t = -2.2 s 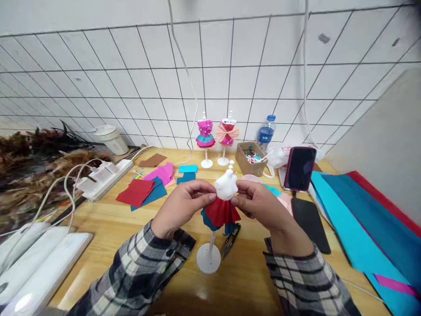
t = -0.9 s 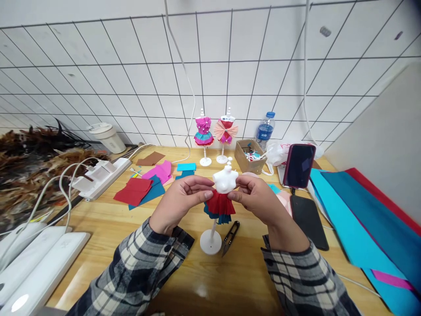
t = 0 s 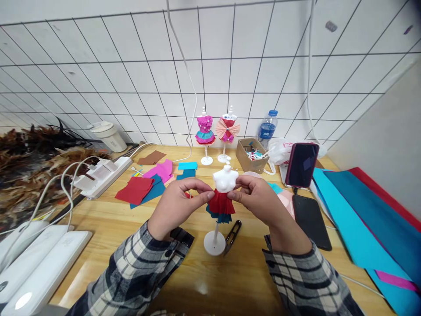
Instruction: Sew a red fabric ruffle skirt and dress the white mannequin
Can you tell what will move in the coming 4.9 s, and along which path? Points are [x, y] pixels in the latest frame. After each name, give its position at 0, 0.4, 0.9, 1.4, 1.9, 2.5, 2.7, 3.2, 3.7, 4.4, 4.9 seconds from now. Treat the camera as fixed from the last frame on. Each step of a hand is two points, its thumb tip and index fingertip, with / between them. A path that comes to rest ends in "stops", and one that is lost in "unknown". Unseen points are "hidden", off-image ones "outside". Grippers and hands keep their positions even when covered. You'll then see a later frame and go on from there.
white mannequin with red and teal skirt: [222, 198] [221, 200] [223, 195] [221, 202] [223, 195] [218, 200] [219, 201] [222, 200] [221, 198] [188, 181] [171, 185]
left hand: [215, 193]/[212, 195] [218, 193]/[213, 197] [221, 198]/[215, 192] [216, 197]/[208, 187] [215, 199]/[213, 175] [213, 202]/[214, 184] [214, 200]/[213, 183] [216, 203]/[218, 185] [220, 200]/[215, 187] [185, 174]/[177, 154] [163, 178]/[164, 162]
right hand: [225, 195]/[222, 188] [223, 196]/[222, 189] [225, 192]/[225, 187] [222, 199]/[221, 192] [223, 197]/[222, 184] [221, 200]/[221, 184] [221, 201]/[222, 185] [224, 200]/[224, 185] [223, 199]/[223, 183] [207, 212]/[204, 217] [204, 217]/[202, 227]

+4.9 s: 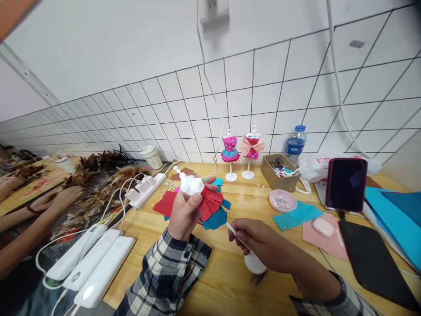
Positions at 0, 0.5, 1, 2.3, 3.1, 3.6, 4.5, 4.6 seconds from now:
white mannequin with red and teal skirt: [206, 199] [214, 191] [212, 197] [220, 199] [258, 197] stops
red fabric strip: [214, 213] [214, 213] [214, 213] [214, 213] [214, 213] [214, 213] [230, 237] [230, 237]
black thread snips: [259, 278] [259, 278] [259, 278] [259, 278] [259, 278] [263, 269] [271, 255] [280, 249]
thin white tape ring: [209, 219] [209, 219] [209, 219] [209, 219] [211, 213] [212, 206] [205, 209] [205, 209]
left hand: [202, 193]/[199, 178] [204, 193]/[204, 172] [205, 195]/[198, 179] [212, 199]/[209, 170] [210, 220]/[210, 221] [207, 210]/[207, 212] [223, 240]/[225, 237] [222, 239]/[226, 237]
right hand: [236, 234]/[233, 244] [239, 228]/[235, 241] [239, 232]/[236, 246] [241, 219]/[239, 219] [258, 216]/[259, 219] [242, 245]/[236, 246] [285, 252]/[277, 253] [291, 248]/[283, 248]

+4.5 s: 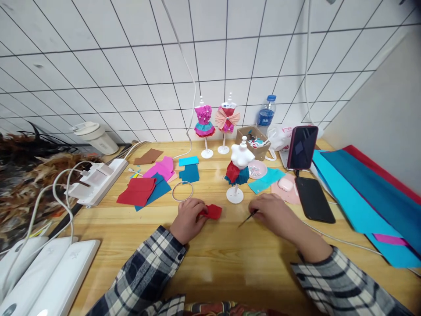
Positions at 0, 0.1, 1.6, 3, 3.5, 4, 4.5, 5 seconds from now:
red fabric strip: [212, 212] [213, 212] [217, 218] [205, 216] [203, 218] [204, 216] stops
black thread snips: [249, 217] [256, 210] [262, 187] stops
left hand: [205, 216]/[207, 212] [204, 215]/[208, 213] [202, 220]/[210, 221] [199, 223]/[199, 223] [200, 220]/[195, 218] [214, 259]/[213, 227] [207, 251]/[207, 223] [221, 253]/[218, 225]
right hand: [259, 212]/[253, 214] [264, 207]/[258, 209] [233, 223]/[229, 226] [215, 225]/[218, 226] [216, 224]/[219, 226] [216, 223]/[219, 226] [226, 225]/[227, 226] [226, 222]/[227, 226]

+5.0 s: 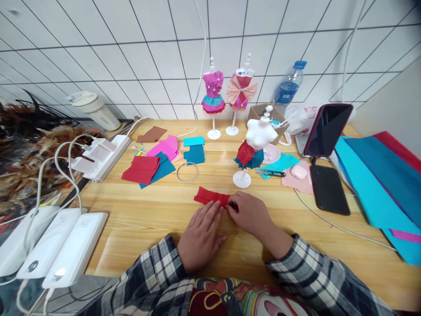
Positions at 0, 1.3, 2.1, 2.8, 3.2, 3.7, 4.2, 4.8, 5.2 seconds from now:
red fabric strip: [212, 197] [214, 197] [215, 198] [216, 197] [215, 197] [212, 192] [220, 191] stops
left hand: [224, 234]/[222, 208] [225, 235]/[226, 210] [229, 234]/[228, 208] [229, 234]/[227, 209] [228, 233]/[227, 209] [214, 213]/[215, 204] [225, 200]/[224, 199] [225, 202]/[225, 203] [225, 202]/[227, 203]
right hand: [230, 206]/[231, 209] [232, 208]/[237, 211] [236, 225]/[228, 210] [239, 227]/[229, 214] [235, 211]/[236, 210] [237, 210]/[235, 206] [231, 202]/[232, 202] [233, 203]/[232, 204] [232, 204]/[231, 196]

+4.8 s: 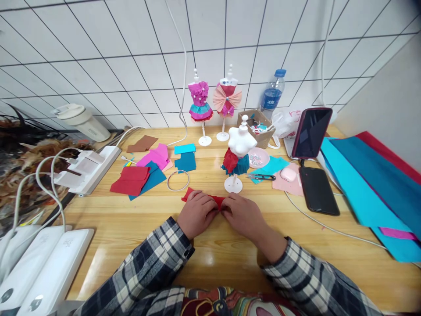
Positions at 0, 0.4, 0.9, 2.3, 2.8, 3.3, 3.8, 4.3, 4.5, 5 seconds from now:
red fabric strip: [212, 199] [214, 200] [213, 200] [211, 199] [211, 200] [214, 213] stops
left hand: [217, 209]/[217, 210] [217, 210]/[219, 210] [216, 208]/[218, 208] [214, 205]/[208, 189] [203, 199]/[201, 189] [202, 218]/[199, 218] [199, 217]/[199, 215] [205, 248]/[216, 230] [209, 256]/[214, 226] [194, 247]/[198, 218]
right hand: [225, 210]/[225, 211] [224, 211]/[222, 203] [226, 209]/[223, 202] [226, 224]/[219, 210] [226, 226]/[222, 212] [235, 227]/[229, 219] [219, 240]/[212, 218] [220, 240]/[213, 219] [222, 237]/[213, 219] [223, 236]/[214, 219]

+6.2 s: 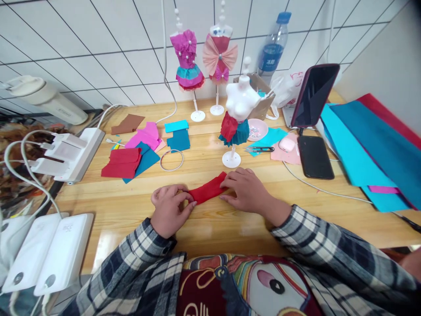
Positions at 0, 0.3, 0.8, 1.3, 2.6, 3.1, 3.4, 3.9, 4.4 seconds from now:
left hand: [194, 201]/[192, 202] [193, 203]/[188, 203] [196, 218]/[206, 206] [195, 221]/[205, 202] [196, 195]/[190, 199] [224, 234]/[224, 200] [225, 233]/[223, 199] [222, 221]/[222, 197] [221, 217]/[220, 194]
right hand: [221, 197]/[223, 190] [224, 194]/[227, 193] [227, 195]/[229, 194] [225, 192]/[229, 192] [225, 191]/[229, 192] [224, 191]/[229, 191] [228, 199]/[221, 186] [235, 192]/[232, 190] [235, 196]/[234, 194]

